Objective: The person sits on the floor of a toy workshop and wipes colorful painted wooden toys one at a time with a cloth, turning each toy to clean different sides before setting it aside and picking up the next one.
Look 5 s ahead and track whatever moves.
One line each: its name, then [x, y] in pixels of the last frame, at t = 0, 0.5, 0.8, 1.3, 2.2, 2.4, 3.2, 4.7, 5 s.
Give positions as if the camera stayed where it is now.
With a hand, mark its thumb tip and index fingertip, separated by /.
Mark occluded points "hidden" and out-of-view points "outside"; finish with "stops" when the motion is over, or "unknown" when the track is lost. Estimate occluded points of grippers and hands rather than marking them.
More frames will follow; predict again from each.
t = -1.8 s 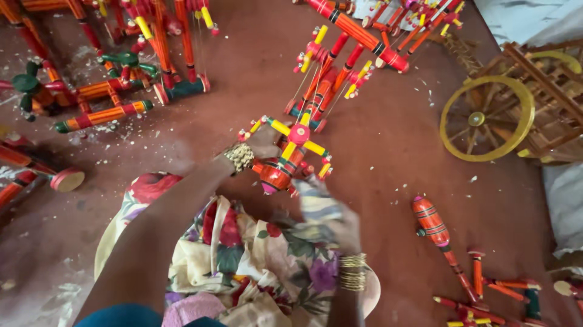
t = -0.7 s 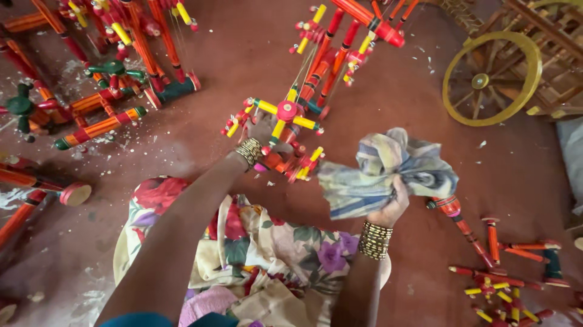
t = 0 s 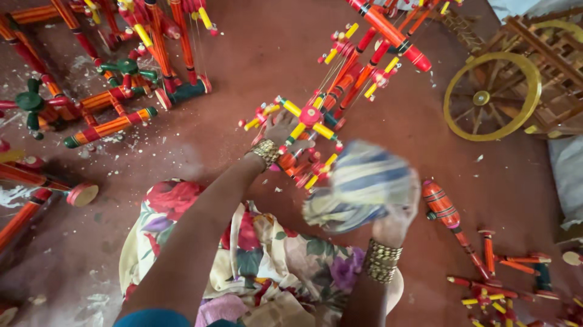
orange wooden push walker toy with yellow spinners: [332, 98] [335, 96] [335, 97] [335, 121] [332, 123] [329, 126] [345, 120] [342, 118] [338, 120]
blue and cream striped cloth: [360, 186] [379, 190] [384, 182] [358, 167] [314, 164] [319, 181] [400, 176] [395, 155] [408, 157]
left hand: [313, 147]/[300, 117] [318, 142]/[306, 116] [316, 134]/[308, 119] [283, 165]/[292, 127] [281, 167]/[290, 125] [279, 168]/[287, 130] [292, 160]/[303, 118] [290, 155]/[305, 113] [281, 157]/[287, 119]
right hand: [383, 200]/[410, 172] [398, 187]/[405, 171] [418, 188]/[411, 172] [365, 180]/[375, 156] [309, 178]/[305, 156] [331, 175]/[323, 153] [397, 183]/[418, 174] [394, 184]/[402, 166] [363, 164]/[371, 154]

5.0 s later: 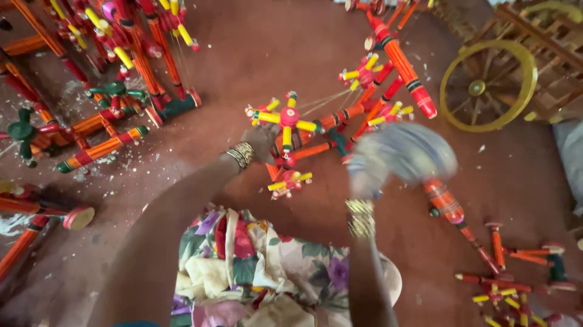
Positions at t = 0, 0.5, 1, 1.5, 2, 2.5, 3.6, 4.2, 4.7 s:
orange wooden push walker toy with yellow spinners: [330, 122] [311, 130] [313, 137] [339, 132] [306, 137] [316, 137] [328, 156] [323, 157] [308, 151]
blue and cream striped cloth: [401, 154] [324, 165] [292, 190] [298, 126] [370, 144] [242, 86] [372, 119] [395, 143] [319, 192]
left hand: [275, 163]/[279, 125] [256, 162]/[258, 136] [261, 164]/[260, 138] [266, 163]/[268, 131] [252, 162]/[250, 126] [268, 72]/[283, 78] [369, 129]/[371, 102] [366, 136]/[352, 80] [340, 135]/[359, 109]
right hand: [357, 165]/[363, 154] [338, 162]/[337, 140] [285, 178]/[279, 172] [304, 156]/[306, 138] [401, 170]/[398, 153] [382, 104]/[394, 84] [363, 160]/[367, 143] [389, 156]/[420, 143] [314, 180]/[328, 157]

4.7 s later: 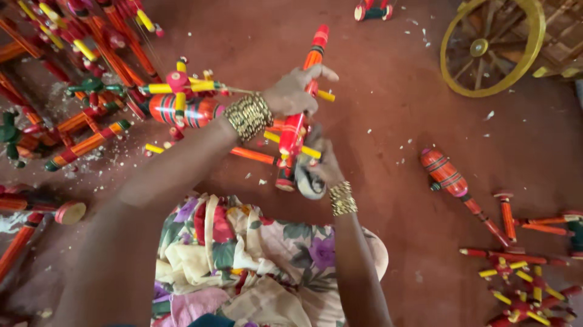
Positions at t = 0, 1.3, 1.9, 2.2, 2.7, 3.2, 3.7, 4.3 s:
orange wooden push walker toy with yellow spinners: [284, 129] [239, 118] [236, 119] [240, 119] [239, 119] [238, 118] [230, 121] [230, 121]
blue and cream striped cloth: [310, 173] [303, 187] [316, 157] [366, 126] [338, 109] [310, 183] [382, 175] [207, 131]
left hand: [315, 108]/[334, 79] [339, 93]/[351, 74] [331, 100]/[340, 78] [331, 98]/[344, 82] [329, 100]/[344, 82] [330, 99]/[340, 81] [273, 133]/[283, 118] [212, 155]/[206, 132]
right hand: [303, 160]/[316, 136] [300, 180]/[300, 167] [313, 158]/[320, 135] [355, 149]/[373, 132] [322, 135]/[336, 110] [304, 175]/[304, 163] [376, 191]/[401, 169] [317, 125]/[322, 111]

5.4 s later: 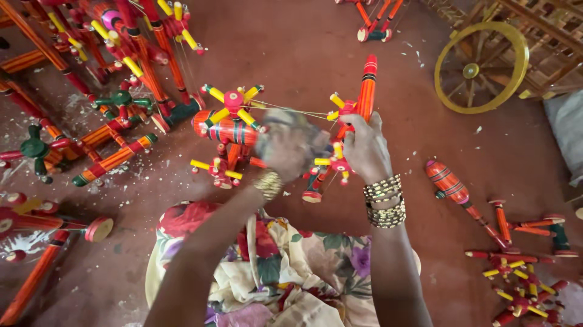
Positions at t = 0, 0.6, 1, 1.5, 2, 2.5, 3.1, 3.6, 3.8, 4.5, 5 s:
orange wooden push walker toy with yellow spinners: [332, 145] [318, 144] [297, 135] [302, 133] [320, 130] [366, 140] [387, 142] [384, 142] [361, 146] [403, 136] [377, 143]
blue and cream striped cloth: [290, 138] [281, 163] [280, 170] [287, 191] [187, 154] [259, 170] [290, 172] [295, 188] [294, 176] [361, 162] [343, 181]
left hand: [300, 163]/[300, 149] [292, 182]/[299, 161] [300, 172]/[305, 161] [299, 200]/[301, 180] [179, 162]/[152, 139] [260, 176]/[266, 150] [286, 161]/[281, 147] [292, 182]/[286, 169] [286, 176]/[277, 158] [332, 149]/[326, 120] [312, 147]/[309, 126]
right hand: [350, 136]/[344, 119] [365, 139]/[355, 125] [364, 139]/[355, 122] [378, 113]/[378, 96] [279, 130]/[283, 114] [324, 136]/[329, 136] [342, 146]/[342, 140] [339, 142]/[341, 133] [323, 163]/[324, 141] [390, 158]/[388, 139] [363, 169]/[372, 158]

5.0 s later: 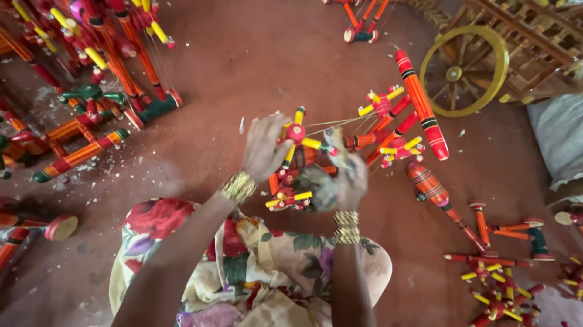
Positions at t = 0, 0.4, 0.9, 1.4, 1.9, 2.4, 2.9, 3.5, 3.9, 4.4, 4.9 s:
orange wooden push walker toy with yellow spinners: [351, 143] [359, 142] [356, 141] [341, 144] [327, 148] [361, 143] [330, 146] [332, 148] [333, 146] [332, 145] [328, 144]
blue and cream striped cloth: [323, 182] [324, 144] [312, 158] [285, 149] [323, 195] [322, 201] [334, 207] [325, 207] [333, 213] [363, 229] [367, 230]
left hand: [288, 145]/[285, 124] [290, 174]/[286, 135] [307, 152]/[301, 134] [304, 138]/[314, 136] [305, 158]/[293, 135] [295, 161]/[282, 140] [289, 159]/[276, 139] [291, 164]/[276, 144] [295, 161]/[279, 140] [294, 159]/[278, 140] [288, 159]/[273, 141]
right hand: [344, 170]/[352, 158] [332, 155]/[335, 140] [311, 122]/[314, 113] [296, 165]/[290, 152] [335, 152]/[344, 137] [332, 141]/[338, 131] [292, 176]/[304, 157] [313, 174]/[329, 151] [276, 187]/[280, 170] [351, 186]/[364, 174] [330, 190]/[338, 179]

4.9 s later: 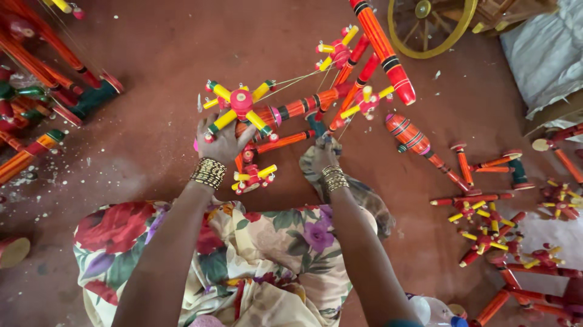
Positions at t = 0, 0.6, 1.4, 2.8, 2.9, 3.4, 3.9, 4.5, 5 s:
orange wooden push walker toy with yellow spinners: [296, 108] [296, 108] [300, 110] [301, 105] [301, 103] [303, 99] [297, 75] [284, 71] [297, 67]
blue and cream striped cloth: [351, 191] [325, 178] [348, 184] [337, 186] [337, 186] [335, 188] [312, 170] [299, 175] [339, 192]
left hand: [255, 131]/[235, 114] [255, 128]/[235, 110] [259, 133]/[239, 116] [266, 128]/[245, 110] [266, 128]/[245, 112] [271, 116]/[250, 95] [273, 94]/[244, 70] [264, 104]/[230, 69] [278, 97]/[252, 68]
right hand: [308, 157]/[315, 144] [324, 145]/[334, 134] [319, 110]/[327, 91] [256, 153]/[253, 136] [264, 149]/[263, 129] [265, 137]/[255, 127] [313, 138]/[313, 123] [287, 156]/[286, 136] [264, 155]/[273, 131]

